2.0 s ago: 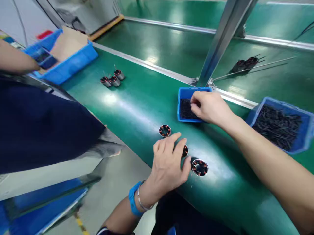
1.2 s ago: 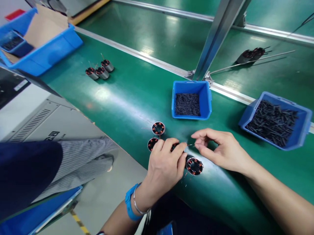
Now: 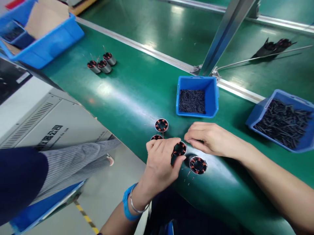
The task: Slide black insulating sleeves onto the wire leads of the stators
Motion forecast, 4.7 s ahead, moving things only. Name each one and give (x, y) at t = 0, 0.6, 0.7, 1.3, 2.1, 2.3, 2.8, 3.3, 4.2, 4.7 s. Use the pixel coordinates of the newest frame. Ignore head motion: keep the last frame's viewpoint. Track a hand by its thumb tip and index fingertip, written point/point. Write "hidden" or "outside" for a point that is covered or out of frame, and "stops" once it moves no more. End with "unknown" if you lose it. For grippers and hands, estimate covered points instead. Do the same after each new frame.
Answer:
stator with copper windings: (179, 149) (179, 150) (179, 150) (192, 153) stops
stator with copper windings: (161, 126) (161, 126) (161, 126) (164, 129) hidden hidden hidden (174, 139) stops
left hand: (183, 153)/(181, 141) (182, 152)/(179, 141) (183, 152)/(179, 141) (159, 129)/(173, 128) (186, 132)/(185, 135) (186, 131)/(185, 135) (185, 131)/(185, 134) (181, 140)/(178, 128) (178, 140)/(178, 132) (178, 143)/(176, 123)
right hand: (187, 140)/(186, 144) (186, 146)/(181, 149) (189, 149)/(183, 153) (191, 98)/(191, 100) (189, 129)/(193, 127) (189, 130)/(193, 127) (189, 130)/(193, 127) (191, 133)/(187, 133) (190, 133)/(186, 135) (182, 131)/(178, 133)

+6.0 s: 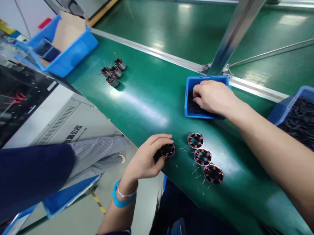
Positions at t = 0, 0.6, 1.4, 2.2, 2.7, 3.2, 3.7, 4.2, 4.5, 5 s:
stator with copper windings: (167, 149) (164, 148) (168, 147) (168, 147) (168, 147) (169, 146) (173, 146) stops
black insulating sleeve: hidden hidden (174, 132) (174, 131) (174, 132) (187, 123) (177, 137) (180, 136) stops
left hand: (162, 157)/(174, 142) (170, 147)/(166, 131) (177, 149)/(176, 137) (177, 149)/(176, 135) (177, 149)/(177, 137) (178, 142)/(178, 138) (177, 138)/(179, 141) (178, 139)/(181, 142) (177, 137)/(181, 142) (176, 137)/(179, 142)
right hand: (195, 99)/(195, 100) (204, 95)/(200, 89) (177, 131)/(173, 125) (175, 131)/(174, 127) (175, 132)/(176, 132) (188, 122)/(190, 119) (180, 135)/(177, 138) (187, 129)/(185, 130) (182, 135)/(182, 133) (182, 134)/(183, 133)

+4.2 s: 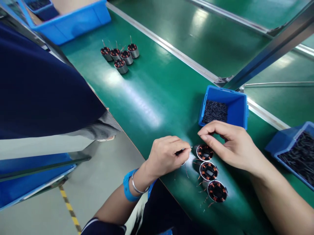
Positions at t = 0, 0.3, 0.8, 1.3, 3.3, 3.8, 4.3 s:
left hand: (187, 147)/(189, 150) (186, 145)/(189, 150) (186, 144)/(187, 150) (186, 144)/(187, 151) (180, 148)/(184, 151) (183, 145)/(183, 144) (183, 145)/(183, 142)
right hand: (202, 139)/(198, 140) (193, 143)/(193, 141) stops

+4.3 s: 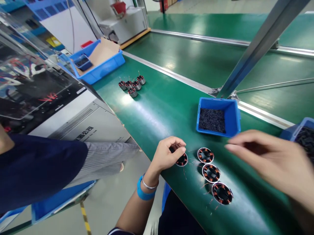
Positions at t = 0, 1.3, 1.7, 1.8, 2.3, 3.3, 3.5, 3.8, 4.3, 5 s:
left hand: (185, 149)/(185, 147) (184, 148)/(185, 150) (186, 149)/(187, 151) (187, 150)/(187, 151) (186, 150)/(188, 151) (187, 151)/(188, 153) (186, 152)/(188, 154) (186, 152)/(188, 153) (185, 160)/(187, 153) (184, 160)/(189, 153)

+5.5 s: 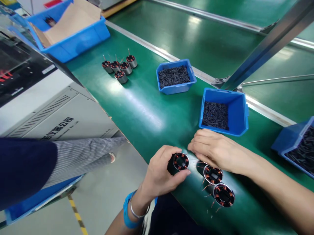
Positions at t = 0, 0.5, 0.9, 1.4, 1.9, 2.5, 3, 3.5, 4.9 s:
stator with copper windings: (180, 163) (177, 164) (178, 163) (185, 157) (183, 157) (179, 158) stops
left hand: (189, 171)/(183, 151) (186, 174)/(176, 147) (187, 175)/(176, 150) (193, 167)/(183, 146) (188, 167)/(180, 141) (183, 167)/(176, 143) (183, 166)/(176, 144) (182, 168)/(177, 145) (185, 166)/(175, 145)
right hand: (192, 152)/(188, 153) (184, 156)/(187, 162) (193, 161)/(181, 160) (221, 154)/(205, 145) (191, 149)/(189, 152) (191, 148)/(192, 155) (191, 147)/(190, 157) (194, 148)/(195, 155) (194, 156)/(180, 154)

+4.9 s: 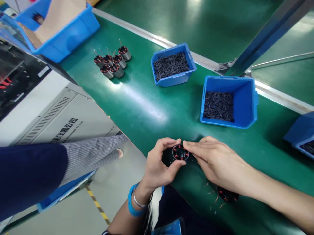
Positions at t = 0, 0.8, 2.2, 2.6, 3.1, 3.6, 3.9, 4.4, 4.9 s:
stator with copper windings: (180, 153) (210, 172) (216, 168) stops
black insulating sleeve: hidden hidden hidden hidden hidden hidden outside (304, 176) (288, 173)
left hand: (186, 163)/(175, 142) (228, 186)/(225, 153) (269, 174)/(266, 164) (275, 170)/(269, 168) (277, 172)/(269, 169) (272, 173)/(268, 173) (275, 174)/(279, 174) (280, 175)/(279, 175) (272, 174)/(275, 171)
right hand: (196, 153)/(181, 151) (250, 172)/(235, 152) outside/(310, 125) outside outside/(304, 161) (306, 178)/(288, 176) outside/(310, 171) (311, 178)/(305, 162) (300, 179)/(285, 163)

